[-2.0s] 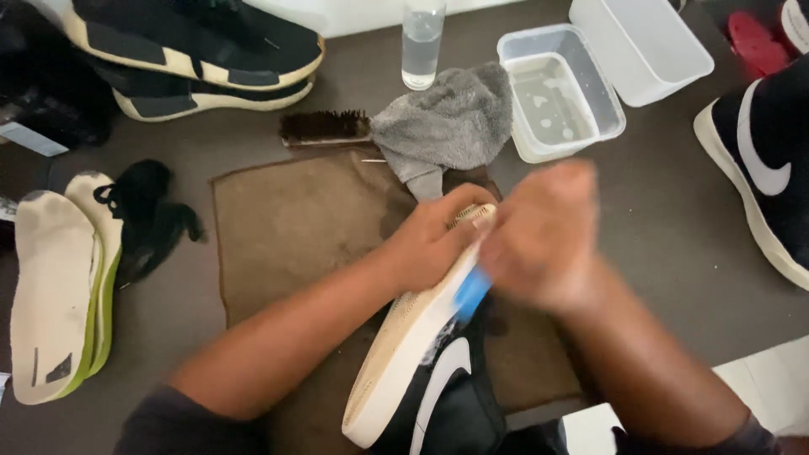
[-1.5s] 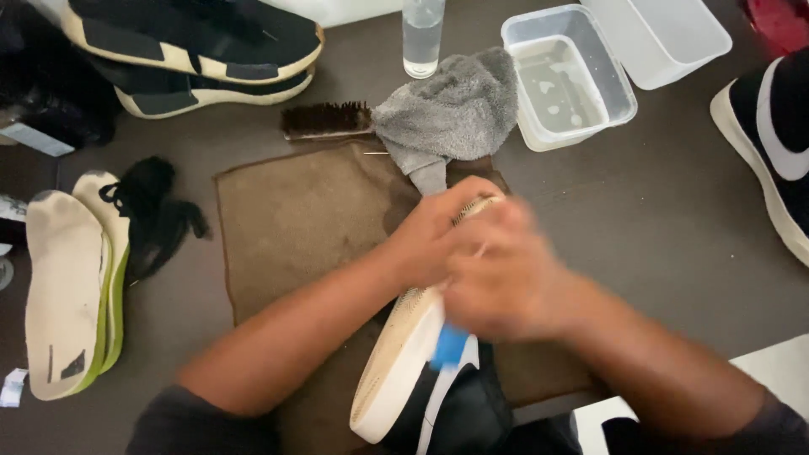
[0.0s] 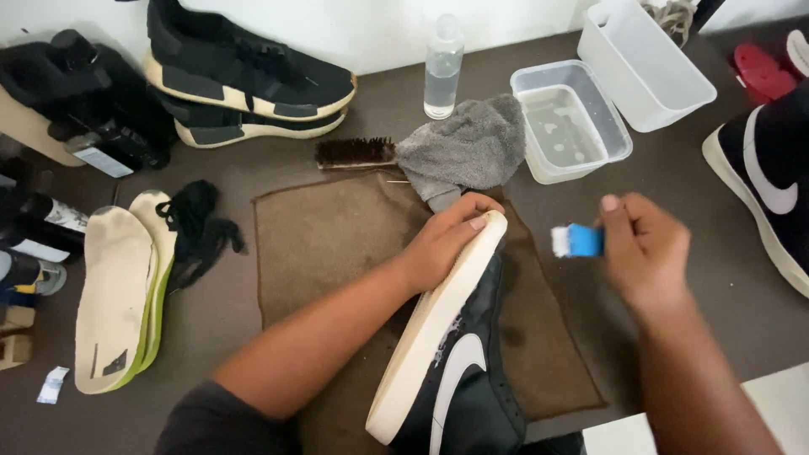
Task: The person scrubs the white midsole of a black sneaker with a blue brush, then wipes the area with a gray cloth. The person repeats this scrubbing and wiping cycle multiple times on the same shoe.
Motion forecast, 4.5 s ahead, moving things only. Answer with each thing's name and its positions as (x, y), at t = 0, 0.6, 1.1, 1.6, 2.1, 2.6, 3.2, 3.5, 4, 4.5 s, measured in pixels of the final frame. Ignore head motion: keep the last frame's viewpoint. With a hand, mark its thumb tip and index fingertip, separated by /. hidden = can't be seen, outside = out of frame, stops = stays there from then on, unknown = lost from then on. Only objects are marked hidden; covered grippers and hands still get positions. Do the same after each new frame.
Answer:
black high-top sneaker with white swoosh and midsole: (449, 344) (447, 340) (448, 342) (446, 341) (448, 347) (444, 358) (456, 301) (429, 343) (446, 348) (442, 349)
blue scrub brush with red handle: (592, 241) (532, 241) (493, 244) stops
gray fluffy cloth: (463, 149) (463, 149) (463, 149) (476, 125) (452, 197) (464, 221) (398, 350) (513, 341) (468, 274) (465, 281)
left hand: (483, 217)/(501, 218) (473, 213)/(492, 219) (467, 208)/(492, 211) (467, 209)/(491, 216) (462, 230)/(473, 237) (476, 220)/(489, 228) (473, 215)/(489, 226) (470, 214)/(487, 226) (472, 218)/(486, 226) (477, 219)/(489, 229)
right hand: (608, 204)/(603, 236) (547, 252)/(557, 255) (504, 155)/(470, 124) (505, 155)/(531, 139) (489, 235)/(472, 208) (473, 288)/(467, 281) (441, 441)/(405, 425) (612, 347)/(623, 343) (503, 275)/(496, 240) (490, 311)/(470, 281)

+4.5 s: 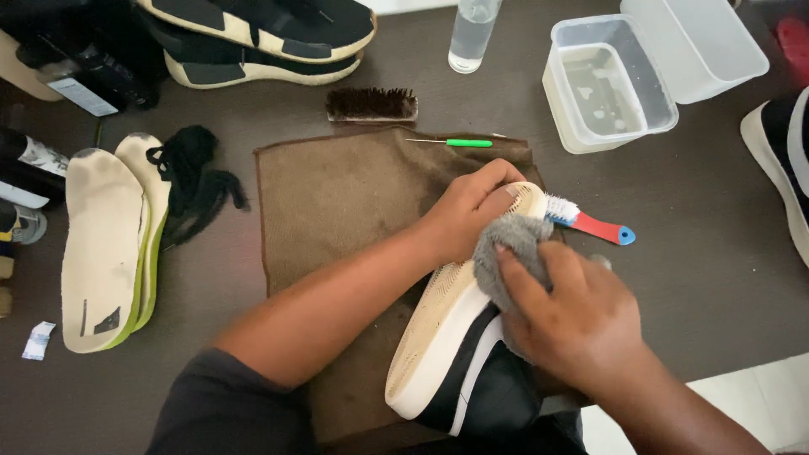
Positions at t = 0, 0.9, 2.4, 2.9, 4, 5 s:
black high-top sneaker with white swoosh and midsole: (464, 324) (454, 326) (447, 315) (472, 318) stops
gray fluffy cloth: (512, 255) (486, 300) (491, 333) (613, 254) (515, 273) (564, 238)
right hand: (519, 287)/(501, 254) (477, 330)/(487, 321) (501, 370)/(490, 337) (625, 271)/(656, 223) (506, 300)/(499, 268) (553, 245)/(557, 221)

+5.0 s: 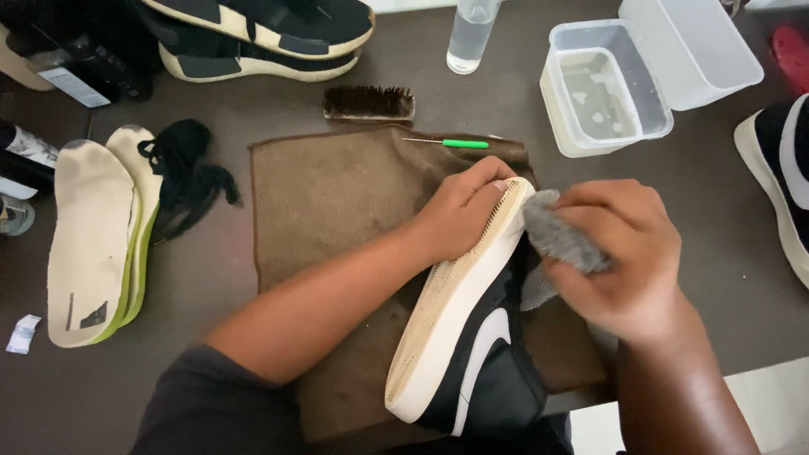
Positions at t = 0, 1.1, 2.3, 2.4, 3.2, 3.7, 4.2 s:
black high-top sneaker with white swoosh and midsole: (465, 316) (465, 315) (464, 304) (465, 306) (443, 296) (452, 278) (446, 269)
blue scrub brush with red handle: (568, 215) (568, 215) (568, 215) (568, 215) (578, 217) (601, 188) (599, 169)
gray fluffy cloth: (559, 240) (660, 275) (496, 121) stops
left hand: (500, 181)/(515, 194) (496, 178)/(511, 192) (493, 177)/(510, 186) (498, 179)/(515, 187) (507, 251)/(543, 186) (518, 240)/(554, 183) (510, 232)/(545, 178)
right hand: (547, 247)/(552, 223) (770, 322)/(777, 265) (546, 128)/(538, 108) (580, 153)/(580, 138) (585, 236)/(588, 223) (610, 203)/(612, 178) (599, 202)/(584, 184)

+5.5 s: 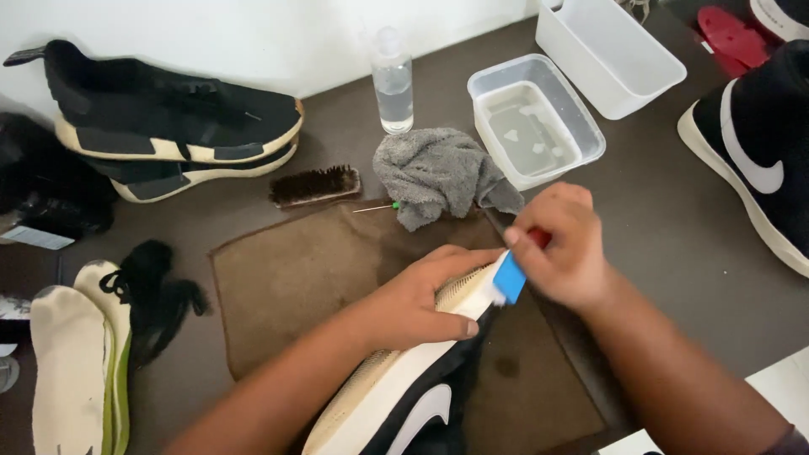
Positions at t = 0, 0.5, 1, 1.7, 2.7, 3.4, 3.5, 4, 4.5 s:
black high-top sneaker with white swoosh and midsole: (407, 377) (411, 375) (412, 373) (406, 384) (405, 384) (401, 386) (412, 386) (387, 404) (380, 378)
blue scrub brush with red handle: (516, 268) (501, 288) (500, 295) (505, 297) (482, 322) (477, 329) (512, 281) (472, 251) (435, 239)
left hand: (477, 325)/(494, 253) (477, 326)/(497, 251) (472, 329)/(496, 256) (459, 342)/(495, 257) (460, 341)/(494, 255) (464, 343)/(494, 259) (468, 337)/(493, 255) (420, 330)/(429, 240) (412, 332)/(417, 249)
right hand: (508, 228)/(520, 244) (508, 234)/(525, 259) (505, 242)/(525, 269) (508, 247)/(523, 264) (489, 258)/(513, 282) (483, 262)/(505, 284) (507, 240)/(519, 262) (458, 196)/(492, 213) (420, 200)/(448, 207)

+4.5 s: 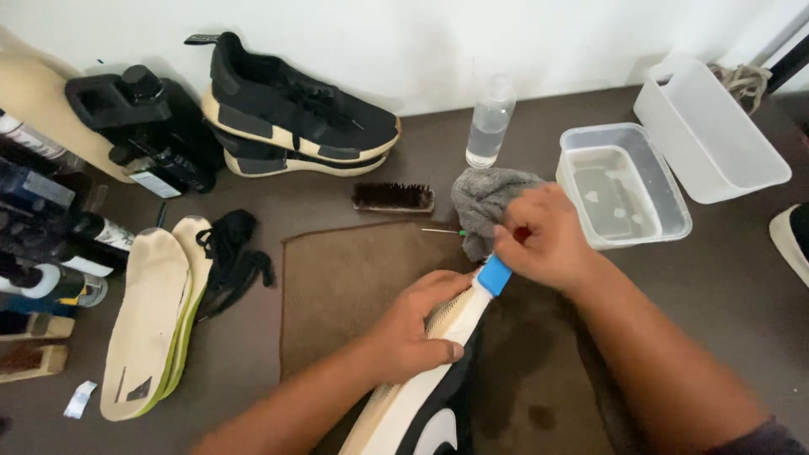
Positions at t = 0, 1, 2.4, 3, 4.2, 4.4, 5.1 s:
blue scrub brush with red handle: (499, 269) (491, 286) (490, 277) (460, 355) (493, 279) (471, 335) (464, 338)
right hand: (493, 230)/(518, 243) (483, 249)/(497, 262) (481, 246)/(493, 257) (456, 288)/(472, 296) (486, 239)/(510, 260) (471, 267)/(493, 280) (479, 270)/(491, 282)

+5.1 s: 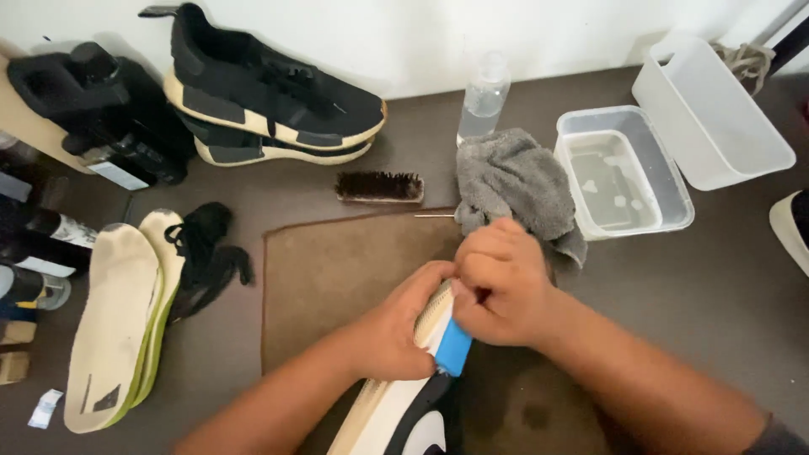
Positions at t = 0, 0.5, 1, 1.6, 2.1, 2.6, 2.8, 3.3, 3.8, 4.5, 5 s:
blue scrub brush with red handle: (455, 341) (478, 296) (481, 292) (490, 284) (468, 330) (462, 351) (476, 318) (458, 357) (490, 279) (486, 282) (468, 329)
left hand: (435, 353)/(464, 270) (451, 370)/(471, 270) (449, 372)/(474, 272) (454, 407)/(473, 269) (448, 411)/(471, 272) (438, 416)/(466, 272) (440, 416)/(470, 272) (418, 409)/(468, 274) (433, 416)/(469, 272) stops
right hand: (470, 267)/(483, 280) (478, 247)/(503, 260) (488, 241)/(507, 254) (495, 241)/(519, 255) (485, 260)/(495, 274) (467, 280)/(486, 292) (486, 260)/(499, 272) (467, 287)/(484, 299) (494, 240)/(509, 253) (483, 246)/(508, 261) (479, 266)/(491, 281)

